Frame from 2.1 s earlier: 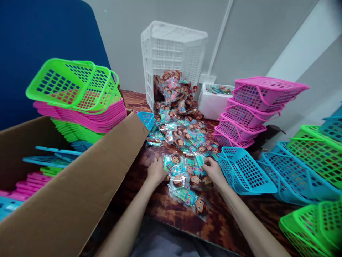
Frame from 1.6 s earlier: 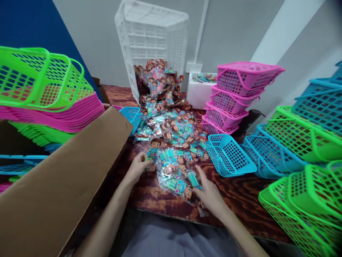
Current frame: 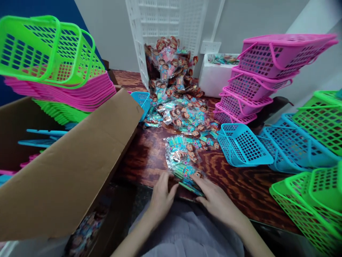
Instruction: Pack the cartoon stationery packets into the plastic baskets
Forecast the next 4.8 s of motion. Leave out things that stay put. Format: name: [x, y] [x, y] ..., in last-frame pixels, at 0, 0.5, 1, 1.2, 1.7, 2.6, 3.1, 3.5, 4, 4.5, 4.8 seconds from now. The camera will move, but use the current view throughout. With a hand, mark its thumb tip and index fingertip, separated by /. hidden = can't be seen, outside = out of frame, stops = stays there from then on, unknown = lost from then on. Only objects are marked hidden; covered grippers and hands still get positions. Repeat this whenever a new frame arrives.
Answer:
cartoon stationery packet with green pens: [187, 187] [188, 192] [186, 189] [183, 189] [184, 190] [182, 172] [182, 173] [186, 187] [179, 189] [178, 194] [178, 194]
cartoon stationery packet with teal pens: [186, 182] [188, 186] hidden hidden hidden hidden [196, 180] [228, 190] [182, 179] [178, 184] [178, 184]
left hand: [174, 184]/[175, 179] [174, 191]/[167, 168] [172, 188]/[168, 170] [169, 190]/[167, 172] [169, 192]/[165, 174] [179, 184]/[179, 180] [184, 184]/[186, 181] [174, 187]/[182, 185] [168, 189]/[172, 171] [165, 195]/[160, 170] [166, 194]/[162, 170]
right hand: [201, 198]/[189, 176] [207, 202]/[198, 176] [203, 195]/[196, 188] [199, 195]/[192, 188] [201, 196]/[194, 178] [202, 189]/[199, 187] [198, 178]/[197, 177] [228, 183]/[225, 177] [191, 180]/[182, 175] [185, 184]/[178, 178] [189, 185]/[182, 177]

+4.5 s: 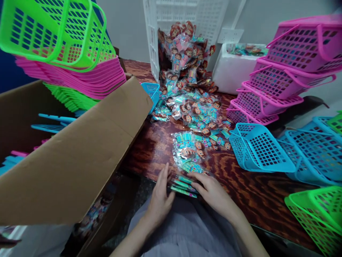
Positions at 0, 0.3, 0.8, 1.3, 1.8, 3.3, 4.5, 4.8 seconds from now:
cartoon stationery packet with green pens: [184, 192] [185, 192] [186, 194] [187, 195] [191, 200] [199, 204] [199, 198] [199, 197]
cartoon stationery packet with teal pens: [185, 182] [185, 182] [187, 184] [188, 184] [192, 186] [199, 198] hidden hidden
cartoon stationery packet with green pens: [192, 168] [192, 168] [192, 168] [192, 168] [192, 168] [199, 185] hidden hidden
small bunch of cartoon packets: [188, 153] [188, 153] [188, 153] [188, 153] [188, 153] [188, 153] [184, 149] [185, 144]
left hand: [170, 191]/[167, 166] [171, 191]/[168, 166] [173, 193]/[172, 168] [174, 193]/[173, 168] [175, 191]/[191, 170] [182, 192]/[190, 196] [188, 195]/[195, 188] [187, 194]/[193, 190]
right hand: [192, 183]/[185, 176] [196, 185]/[189, 176] [198, 188]/[191, 182] [199, 189]/[191, 182] [197, 189]/[191, 182] [213, 193]/[205, 179] [178, 139]/[190, 128] [183, 143]/[185, 132]

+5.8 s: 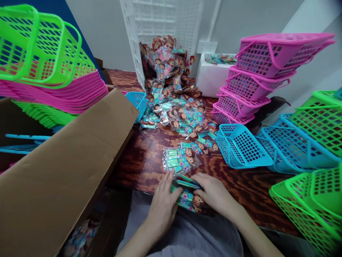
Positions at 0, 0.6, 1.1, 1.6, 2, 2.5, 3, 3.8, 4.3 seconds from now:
cartoon stationery packet with green pens: [190, 202] [191, 207] [189, 197] [187, 195] [188, 201] stops
bunch of green cartoon packets: [178, 158] [178, 158] [175, 162] [176, 161] [175, 161] [177, 161] [182, 163] [181, 158] [179, 172]
left hand: [168, 202]/[182, 192] [170, 200]/[183, 192] [182, 196]/[186, 188] [180, 196]/[185, 186] [180, 198]/[183, 182] [175, 200]/[185, 188] [175, 201]/[184, 182] [175, 201]/[184, 183] [178, 201]/[184, 186]
right hand: [198, 190]/[190, 184] [202, 196]/[191, 195] [179, 154]/[177, 147] [178, 152]/[175, 150] [180, 144]/[175, 141] [185, 166]/[185, 174] [188, 164]/[186, 159] [186, 160]/[181, 154] [188, 173]/[181, 172]

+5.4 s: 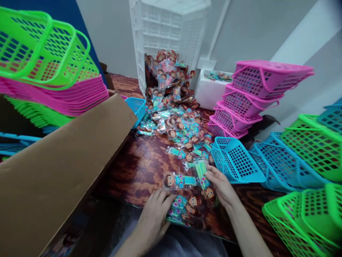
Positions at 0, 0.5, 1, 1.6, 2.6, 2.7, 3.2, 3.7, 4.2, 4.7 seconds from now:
cartoon stationery packet with green pens: [179, 218] [181, 217] [182, 217] [184, 229] [186, 226] stops
bunch of green cartoon packets: [204, 178] [208, 177] [208, 180] [181, 204] hidden hidden hidden hidden hidden hidden
cartoon stationery packet with teal pens: [181, 181] [181, 181] [181, 181] [181, 181] [180, 182] [182, 182] [187, 182] [185, 169] [178, 168] [173, 152]
left hand: [162, 218]/[177, 197] [161, 216]/[177, 195] [162, 215]/[178, 194] [174, 221]/[182, 208] [177, 222]/[184, 201] [177, 223]/[184, 201] [177, 222]/[184, 201] [176, 221]/[184, 201] [178, 224]/[184, 200] [175, 224]/[183, 199]
right hand: [204, 172]/[202, 166] [208, 176]/[205, 171] [206, 178]/[201, 175] [180, 202]/[174, 202] [194, 187]/[189, 180] [196, 184]/[189, 183] [199, 185]/[189, 176] [192, 178]/[192, 183] [180, 171]/[178, 166] [174, 155]/[174, 150]

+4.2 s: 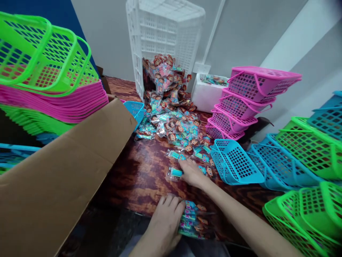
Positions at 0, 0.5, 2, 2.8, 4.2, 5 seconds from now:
cartoon stationery packet with green pens: [190, 233] [190, 233] [189, 232] [191, 234] [191, 234] [188, 226]
cartoon stationery packet with teal pens: [179, 173] [174, 156] [190, 179] [192, 193] [187, 197] hidden
cartoon stationery packet with teal pens: [177, 156] [177, 155] [192, 178] [192, 192] [187, 197] hidden
left hand: [183, 232]/[188, 206] [180, 232]/[187, 205] [181, 229]/[188, 206] [181, 229]/[188, 207] [176, 220]/[186, 209] [184, 225]/[188, 196]
right hand: [182, 176]/[180, 171] [174, 159]/[175, 154] [202, 184]/[191, 173] [204, 199]/[199, 199] [200, 204]/[190, 205] [197, 153]/[197, 147]

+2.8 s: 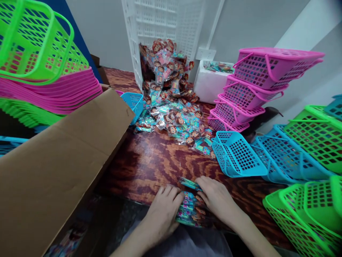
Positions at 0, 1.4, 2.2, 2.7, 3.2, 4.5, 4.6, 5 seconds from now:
cartoon stationery packet with green pens: [188, 221] [187, 222] [185, 214] stops
cartoon stationery packet with teal pens: [190, 184] [184, 189] hidden hidden hidden hidden hidden hidden
bunch of teal and green cartoon packets: [204, 148] [204, 148] [203, 142] [185, 164] [188, 167] [186, 171] [185, 171] [189, 173]
left hand: [179, 217]/[186, 197] [173, 209]/[183, 199] [181, 213]/[186, 187] stops
right hand: [202, 190]/[197, 189] [198, 195]/[188, 195] [198, 145]/[197, 139] [194, 159]/[192, 149] [206, 162]/[199, 165] [187, 163]/[181, 153] [188, 164]/[184, 158] [191, 167]/[190, 162]

